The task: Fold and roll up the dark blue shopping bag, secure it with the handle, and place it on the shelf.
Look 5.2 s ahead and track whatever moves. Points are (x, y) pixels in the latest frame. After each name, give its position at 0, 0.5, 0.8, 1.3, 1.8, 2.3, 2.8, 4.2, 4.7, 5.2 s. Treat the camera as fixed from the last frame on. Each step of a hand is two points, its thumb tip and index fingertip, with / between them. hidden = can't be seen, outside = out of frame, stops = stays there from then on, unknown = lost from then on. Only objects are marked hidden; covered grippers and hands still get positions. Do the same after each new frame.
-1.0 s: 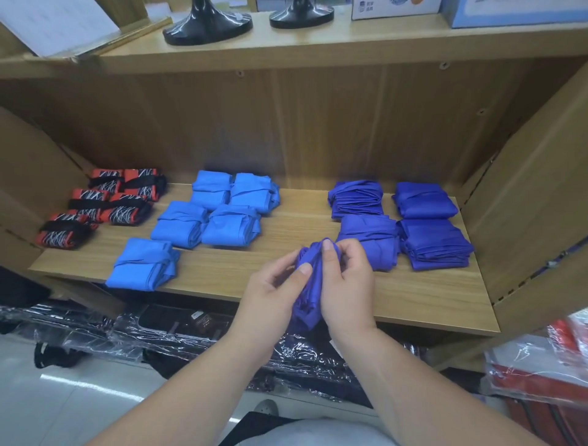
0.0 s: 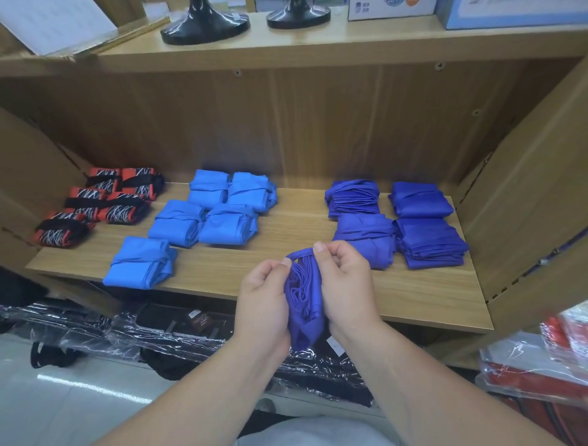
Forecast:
dark blue folded shopping bag: (304, 296) (312, 290) (316, 292) (320, 281) (310, 263) (307, 273) (312, 289) (325, 286) (349, 285) (352, 285)
left hand: (289, 262)/(296, 271) (301, 258)/(315, 260) (308, 259)/(323, 266) (308, 247)/(321, 259) (295, 243)/(290, 225) (301, 249)/(287, 242) (286, 251)/(297, 250) (325, 305)/(327, 259) (362, 308)/(333, 261) (360, 310)/(327, 269)
right hand: (315, 243)/(312, 255) (328, 238)/(325, 251) (333, 241)/(328, 253) (332, 240)/(327, 251) (329, 246)/(321, 247) (311, 250)/(322, 229) (300, 262)/(314, 259) (351, 263)/(349, 235) (385, 281)/(390, 265) (387, 263)/(393, 243)

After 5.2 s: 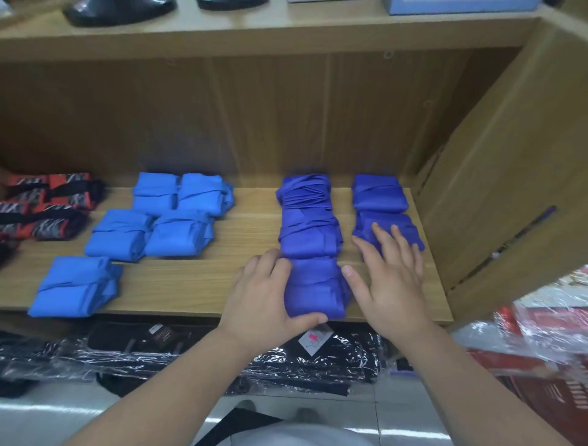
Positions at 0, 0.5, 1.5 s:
left hand: (322, 315)/(288, 274) (76, 288)/(64, 260) (96, 296)/(118, 243)
right hand: (347, 265)/(353, 241) (156, 275)/(172, 240) (145, 255)/(173, 236)

